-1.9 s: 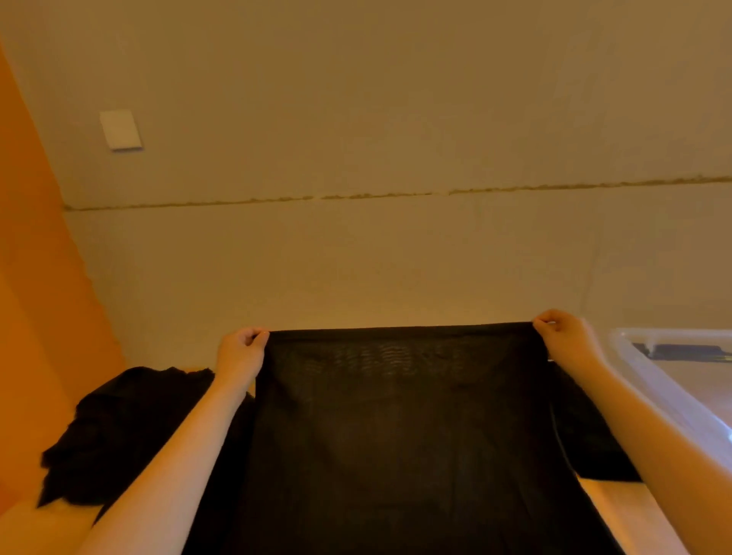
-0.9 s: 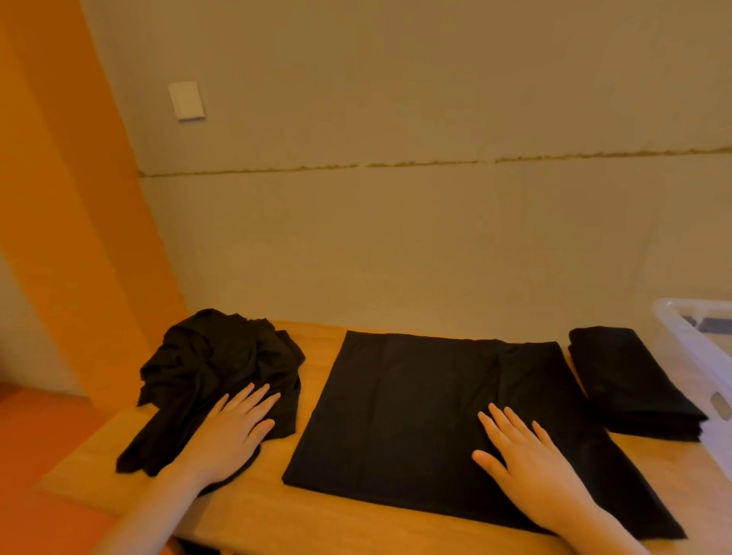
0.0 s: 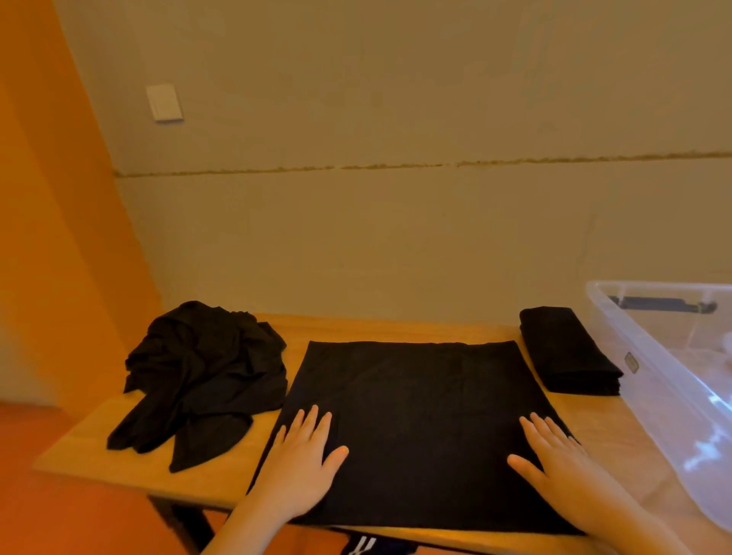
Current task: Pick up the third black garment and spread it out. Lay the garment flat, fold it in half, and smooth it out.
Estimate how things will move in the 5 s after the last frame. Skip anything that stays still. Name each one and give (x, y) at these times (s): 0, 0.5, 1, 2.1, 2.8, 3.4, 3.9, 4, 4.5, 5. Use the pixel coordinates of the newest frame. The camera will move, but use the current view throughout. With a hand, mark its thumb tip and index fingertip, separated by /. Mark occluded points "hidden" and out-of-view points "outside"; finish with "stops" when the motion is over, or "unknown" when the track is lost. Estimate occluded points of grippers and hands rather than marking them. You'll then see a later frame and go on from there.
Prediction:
left hand: (349, 437)/(329, 402) (361, 373)/(348, 351) (387, 362)/(378, 338) (291, 437)/(277, 412) (246, 482)/(235, 478) (329, 428)/(309, 398) (338, 363)/(328, 346) (338, 361)/(326, 344) (336, 348)/(324, 335) (356, 456)/(337, 413)
right hand: (495, 445)/(516, 403) (439, 376)/(447, 352) (403, 364)/(405, 337) (557, 475)/(574, 427) (608, 503)/(627, 520) (519, 445)/(534, 406) (449, 362)/(455, 342) (456, 356)/(468, 339) (460, 348)/(474, 332) (466, 487)/(445, 421)

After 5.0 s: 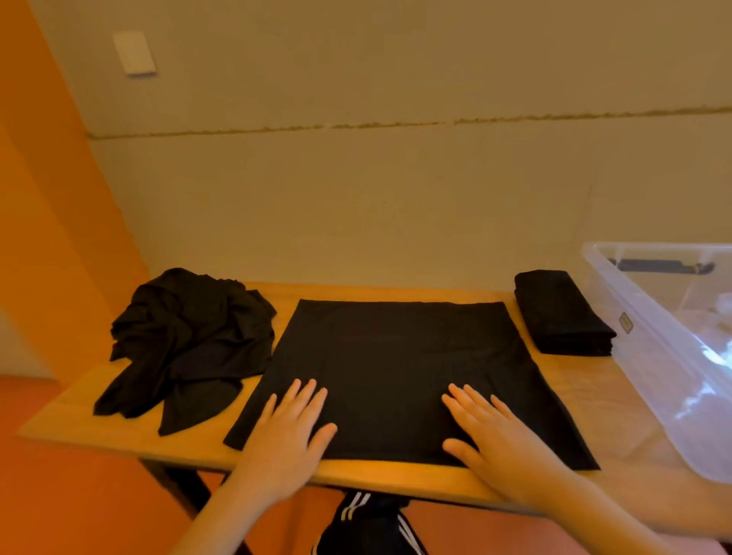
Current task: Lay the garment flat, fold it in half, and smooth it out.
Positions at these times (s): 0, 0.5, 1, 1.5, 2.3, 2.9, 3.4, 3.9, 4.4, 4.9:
black T-shirt: (403, 378) (408, 396) (417, 413) (407, 381) (402, 278) (405, 282) (409, 402) (393, 386) (391, 370) (396, 373)
left hand: (345, 418)/(328, 377) (278, 478)/(281, 420) (243, 483)/(265, 439) (212, 312)/(223, 319) (150, 118)/(181, 164) (58, 54)/(79, 113) (262, 289)/(251, 314) (294, 288)/(286, 288) (445, 384)/(441, 394) (473, 401)/(464, 402)
right hand: (456, 445)/(437, 383) (597, 539)/(546, 419) outside/(565, 470) (605, 333)/(596, 338) (677, 106)/(650, 154) outside/(705, 75) (539, 279)/(536, 295) (483, 278)/(489, 281) (500, 386)/(511, 396) (503, 393)/(507, 403)

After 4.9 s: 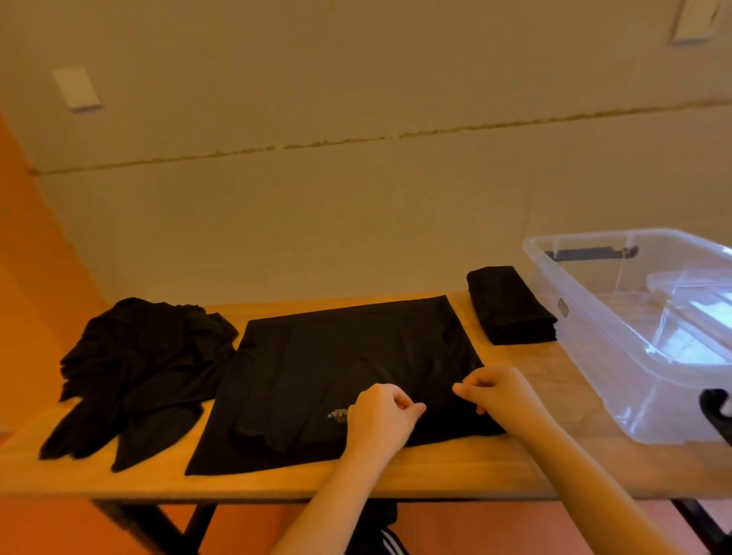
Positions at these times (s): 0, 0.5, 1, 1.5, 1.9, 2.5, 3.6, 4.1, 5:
black T-shirt: (352, 378) (352, 378) (352, 374) (351, 385) (360, 401) (367, 426) (372, 395) (373, 387) (377, 388)
left hand: (426, 396)/(419, 398) (433, 394)/(419, 375) (335, 372)/(328, 348) (291, 448)/(303, 411) (275, 532)/(288, 467) (231, 489)/(242, 509) (237, 364)/(239, 360) (233, 338)/(238, 334) (243, 349)/(245, 351)
right hand: (454, 385)/(457, 393) (463, 383)/(460, 386) (411, 382)/(403, 351) (466, 451)/(428, 390) (462, 512)/(449, 397) (507, 508)/(509, 502) (477, 336)/(476, 330) (482, 322)/(481, 317) (477, 330)/(479, 322)

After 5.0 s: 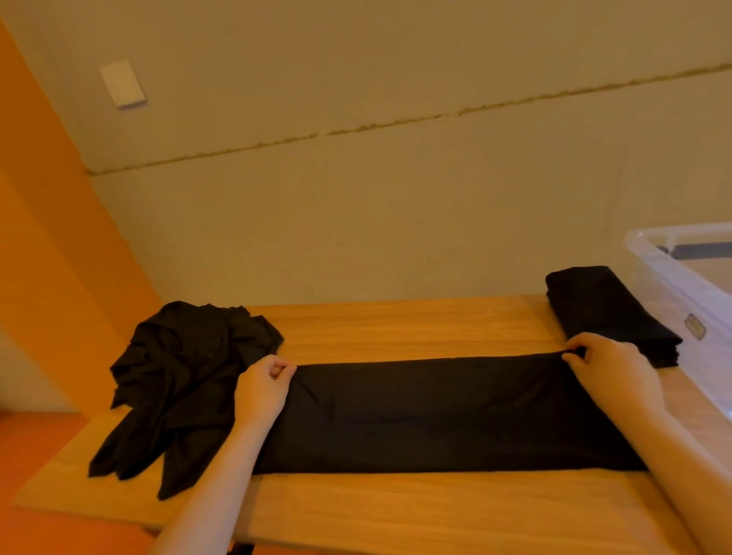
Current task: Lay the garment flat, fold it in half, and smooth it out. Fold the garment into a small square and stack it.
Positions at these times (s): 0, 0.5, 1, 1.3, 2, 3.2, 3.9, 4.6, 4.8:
black T-shirt: (440, 414) (435, 414) (444, 413) (455, 417) (457, 418) (448, 407) (457, 433) (454, 433) (462, 454)
left hand: (289, 361)/(291, 363) (411, 379)/(405, 345) (350, 392)/(323, 363) (354, 374)/(330, 346) (350, 363)/(312, 342) (443, 430)/(430, 386) outside/(462, 547) (387, 484)/(404, 486) (387, 483)/(402, 471)
right hand: (566, 349)/(568, 338) (449, 373)/(438, 335) (586, 424)/(555, 360) (569, 430)/(584, 382) (642, 512)/(569, 409) outside/(543, 469) outside/(525, 549) (539, 470)/(538, 478) (538, 469)/(539, 485)

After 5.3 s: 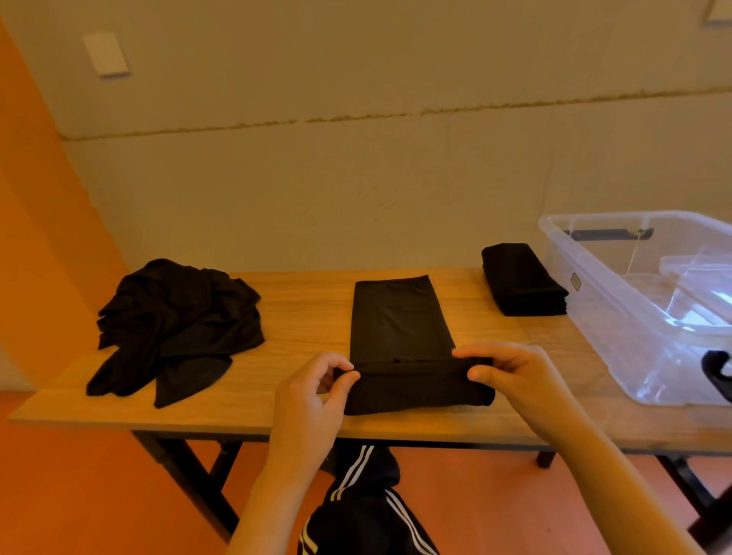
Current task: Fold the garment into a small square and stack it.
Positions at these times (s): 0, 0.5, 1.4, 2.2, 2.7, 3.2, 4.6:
black T-shirt: (405, 350) (409, 348) (422, 383) (411, 363) (408, 352) (412, 369) (414, 371)
left hand: (363, 371)/(362, 367) (351, 364)/(359, 359) (352, 317)/(360, 311) (352, 311)/(349, 301) (401, 369)/(396, 336) (408, 440)/(403, 376) (371, 343)/(366, 333)
right hand: (466, 369)/(454, 351) (476, 363)/(467, 357) (468, 309)/(456, 298) (433, 305)/(433, 296) (426, 358)/(425, 327) (451, 466)/(440, 370) (401, 363)/(398, 331)

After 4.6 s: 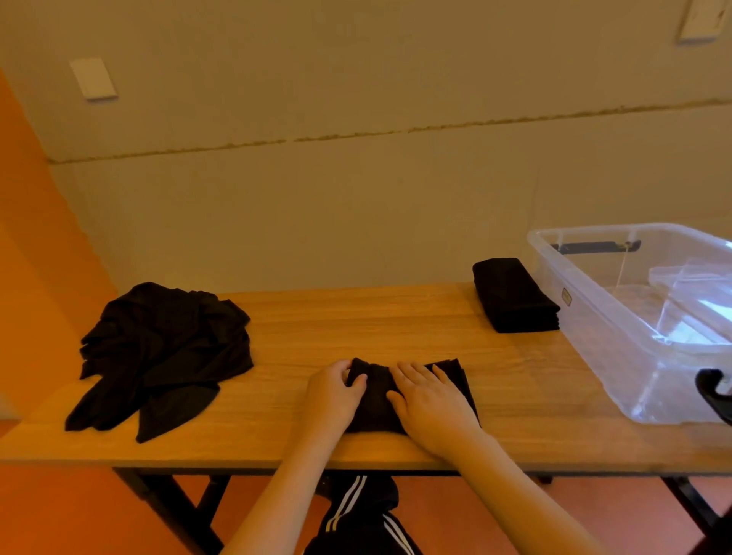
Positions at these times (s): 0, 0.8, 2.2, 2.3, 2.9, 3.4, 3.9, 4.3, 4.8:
black T-shirt: (406, 396) (414, 395) (466, 289) (475, 283) (515, 296) (520, 300) (507, 285) stops
left hand: (362, 366)/(356, 355) (375, 377)/(359, 412) (460, 232)/(451, 209) (464, 230)/(452, 215) (500, 245)/(492, 239) (506, 267)/(502, 250) (495, 261)/(482, 236) (365, 336)/(348, 312) (222, 378)/(180, 362)
right hand: (391, 389)/(389, 352) (461, 387)/(470, 352) (510, 306)/(490, 302) (524, 290)/(515, 290) (529, 301)/(556, 295) (497, 300)/(532, 286) (494, 286)/(514, 286) (420, 310)/(432, 318) (256, 366)/(264, 335)

